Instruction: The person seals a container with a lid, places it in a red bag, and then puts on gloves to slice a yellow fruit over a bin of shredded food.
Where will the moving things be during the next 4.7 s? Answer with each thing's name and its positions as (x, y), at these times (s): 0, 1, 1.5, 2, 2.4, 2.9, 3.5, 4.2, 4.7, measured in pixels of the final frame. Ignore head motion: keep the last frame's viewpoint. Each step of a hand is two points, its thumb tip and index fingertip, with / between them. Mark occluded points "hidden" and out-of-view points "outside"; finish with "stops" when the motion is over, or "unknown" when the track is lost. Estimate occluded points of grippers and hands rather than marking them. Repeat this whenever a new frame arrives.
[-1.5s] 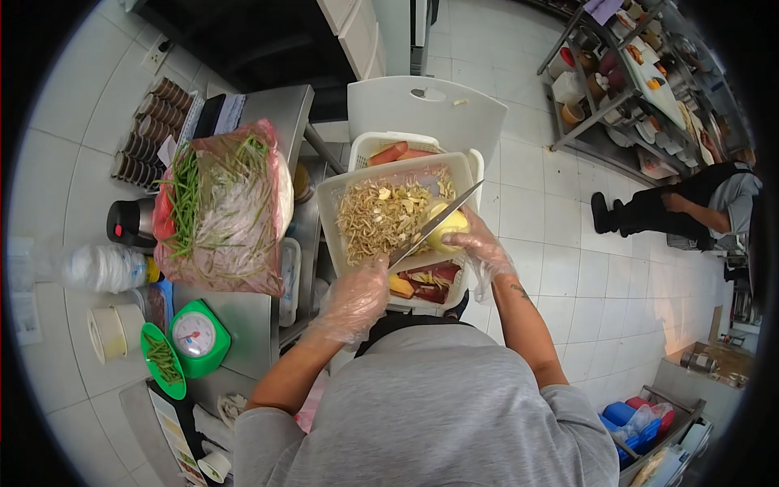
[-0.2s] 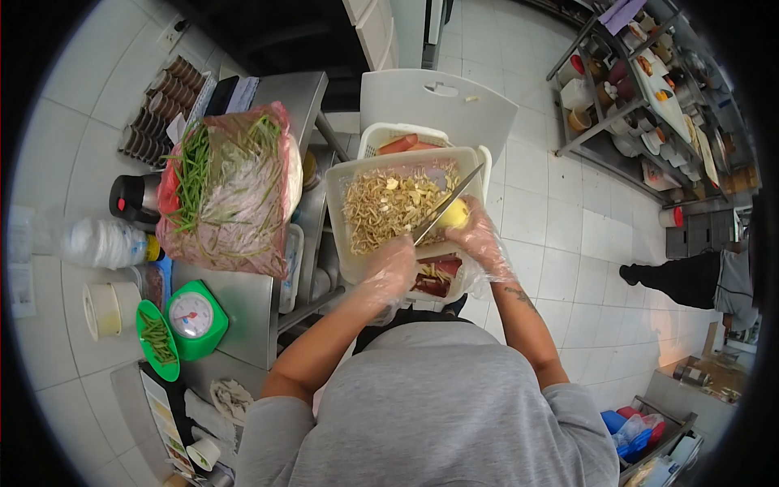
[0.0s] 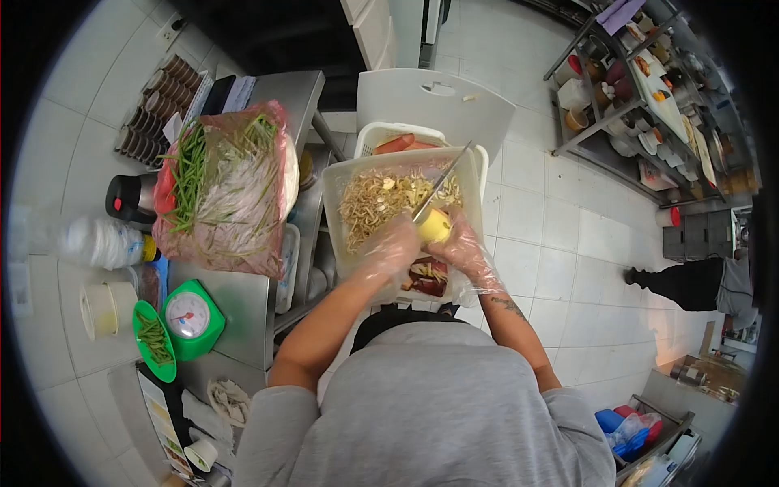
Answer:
long kitchen knife with orange handle: (432, 195) (385, 248) (388, 246) (413, 239) (423, 227) (447, 203) (429, 232) (426, 238) (444, 202)
peeled yellow fruit: (435, 225) (421, 230) (431, 217) (439, 216) (439, 217) (439, 224) (449, 216) (451, 216) (443, 219)
left hand: (408, 231)/(405, 228) (364, 281)/(361, 279) (371, 276)/(367, 273) (373, 281)/(373, 265) (393, 266)/(392, 260) (418, 235)/(414, 232) (393, 274)/(392, 263) (390, 280)/(389, 276) (417, 243)/(416, 236)
right hand: (433, 243)/(447, 207) (421, 238)/(428, 217) (426, 238)/(435, 204) (436, 234)/(444, 210) (434, 235)/(441, 210) (432, 239)/(447, 213) (441, 231)/(454, 204) stops

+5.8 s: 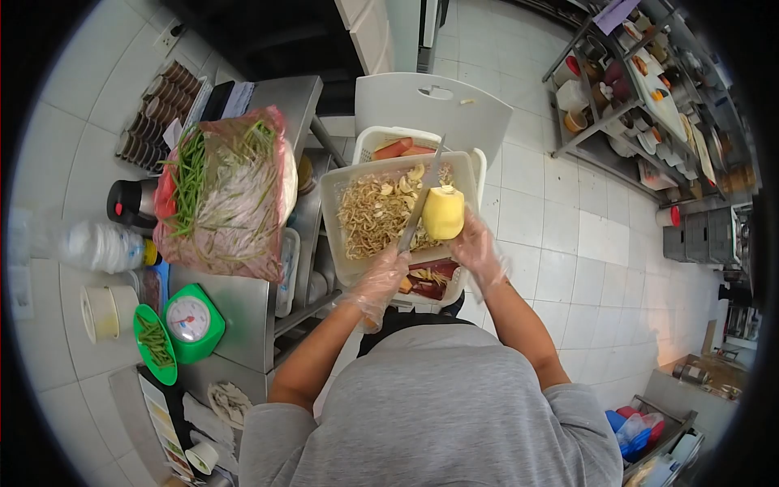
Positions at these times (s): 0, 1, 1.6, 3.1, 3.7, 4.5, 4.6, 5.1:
long kitchen knife with orange handle: (417, 209) (422, 232) (440, 210) (425, 227) (428, 215) (392, 236) (388, 239) (395, 244)
peeled yellow fruit: (443, 213) (444, 226) (450, 230) (452, 210) (445, 215) (431, 228) (431, 232) (426, 234)
left hand: (408, 255)/(407, 242) (383, 279)/(380, 274) (407, 256)/(405, 248) (389, 276)/(384, 268) (398, 261)/(396, 255) (385, 259)/(377, 259) (381, 262)/(375, 261) (383, 273)/(379, 273)
right hand: (470, 204)/(446, 203) (457, 217)/(449, 214) (456, 221)/(447, 217) (446, 231)/(457, 193) (437, 232)/(448, 195) (434, 211)/(441, 195) (443, 202)/(446, 196) (429, 252)/(431, 219)

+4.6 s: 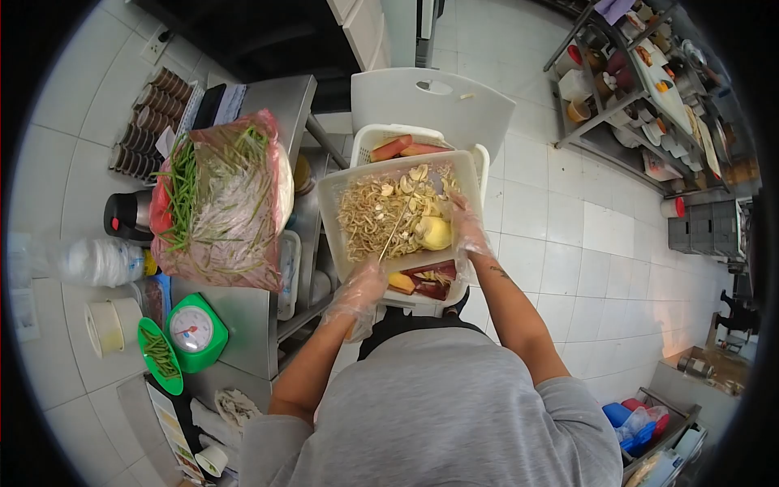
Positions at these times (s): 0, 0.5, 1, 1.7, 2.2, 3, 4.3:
long kitchen knife with orange handle: (388, 242) (396, 247) (410, 228) (406, 214) (409, 228) (418, 243) (434, 226)
peeled yellow fruit: (433, 233) (429, 235) (437, 229) (427, 245) (445, 223) (446, 223) (460, 217)
left hand: (383, 267)/(376, 266) (384, 277)/(381, 276) (392, 265)/(386, 259) (400, 261)/(396, 256) (385, 274)/(381, 268) (374, 290)/(373, 283) (409, 271)/(403, 267)
right hand: (445, 202)/(448, 195) (431, 253)/(433, 219) (439, 233)/(434, 213) (448, 225)/(426, 219) (464, 207)/(448, 201) (460, 206)/(449, 206) (478, 200)/(464, 200)

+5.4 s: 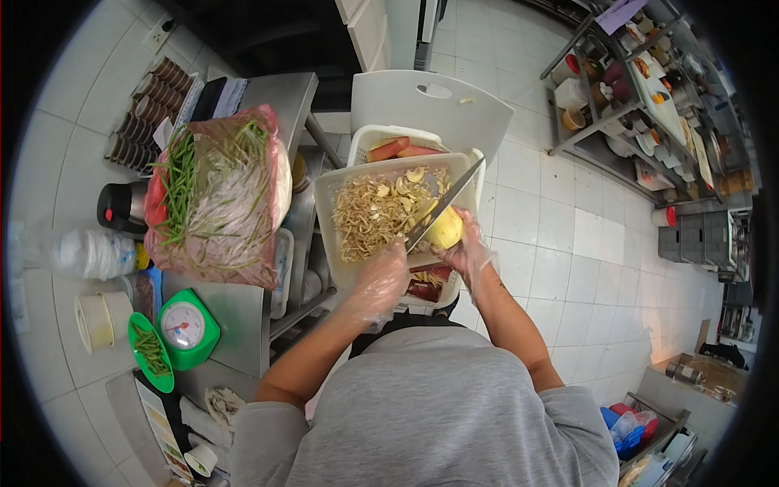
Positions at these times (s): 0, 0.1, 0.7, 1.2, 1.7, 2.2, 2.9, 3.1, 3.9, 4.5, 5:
long kitchen knife with orange handle: (432, 217) (437, 205) (438, 219) (423, 217) (414, 222) (434, 212) (432, 230) (434, 233) (440, 226) (444, 219) (447, 208)
peeled yellow fruit: (443, 226) (441, 228) (458, 225) (455, 221) (448, 219) (445, 224) (450, 227) (451, 228) (461, 222) (456, 226) (450, 227)
left hand: (397, 257)/(394, 254) (403, 249)/(401, 243) (400, 254)/(397, 248) (414, 243)/(410, 239) (426, 247)/(426, 256) (421, 252)/(410, 248) (399, 272)/(393, 269) (400, 275)/(393, 271) (408, 263)/(402, 262) (412, 256)/(409, 254) (421, 244)/(416, 241)
right hand: (456, 205)/(436, 206) (456, 209)/(435, 209) (475, 209)/(455, 210) (474, 204)/(449, 200) (473, 199)/(451, 199) (461, 203)/(444, 207) (464, 207)/(443, 211) (464, 209)/(442, 213) (478, 204)/(457, 208) (466, 206)/(449, 214) (468, 206)/(448, 214)

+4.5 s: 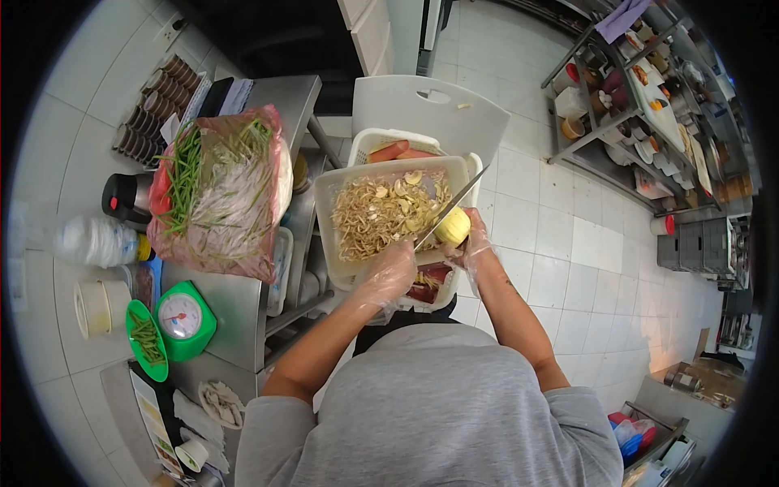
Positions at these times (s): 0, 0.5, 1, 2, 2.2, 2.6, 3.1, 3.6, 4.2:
long kitchen knife with orange handle: (439, 218) (442, 208) (426, 206) (425, 220) (421, 225) (425, 217) (438, 195) (431, 204) (425, 222)
peeled yellow fruit: (452, 226) (446, 227) (441, 218) (444, 223) (443, 223) (436, 229) (437, 231) (446, 214) (444, 217)
left hand: (408, 254)/(405, 252) (417, 242)/(412, 239) (414, 243)/(412, 241) (396, 264)/(389, 259) (391, 270)/(384, 263) (393, 259)/(387, 256) (409, 236)/(405, 234) (405, 244)/(396, 240) (389, 261)/(382, 259)

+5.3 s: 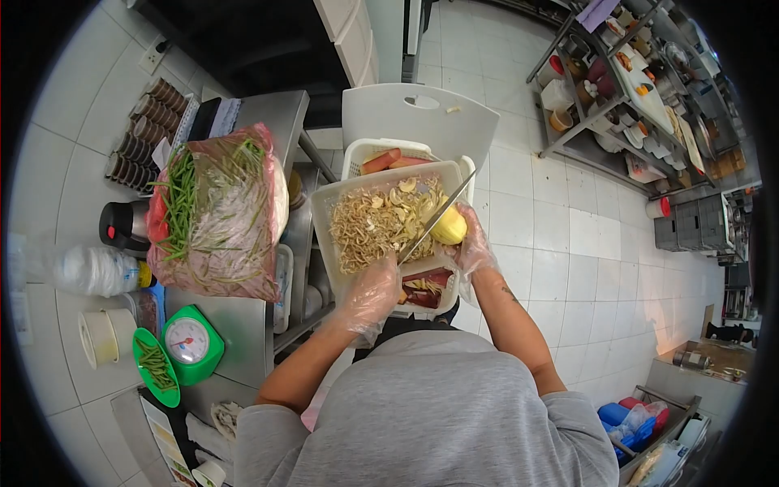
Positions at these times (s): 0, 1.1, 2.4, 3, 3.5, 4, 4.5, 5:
long kitchen knife with orange handle: (426, 230) (435, 220) (386, 260) (398, 251) (405, 246) (422, 246) (433, 229) (415, 230)
peeled yellow fruit: (448, 225) (444, 232) (419, 240) (443, 220) (447, 225) (446, 230) stops
left hand: (396, 271)/(387, 269) (405, 261)/(401, 258) (382, 287)/(372, 295) (394, 284)/(391, 291) (385, 285)/(381, 284) (390, 290)/(383, 287) (404, 272)/(402, 268) (405, 260)/(398, 256)
right hand: (460, 202)/(448, 207) (454, 211)/(445, 216) (430, 214)/(420, 219) (465, 206)/(443, 208) (463, 197)/(442, 206) (455, 208)/(443, 211) stops

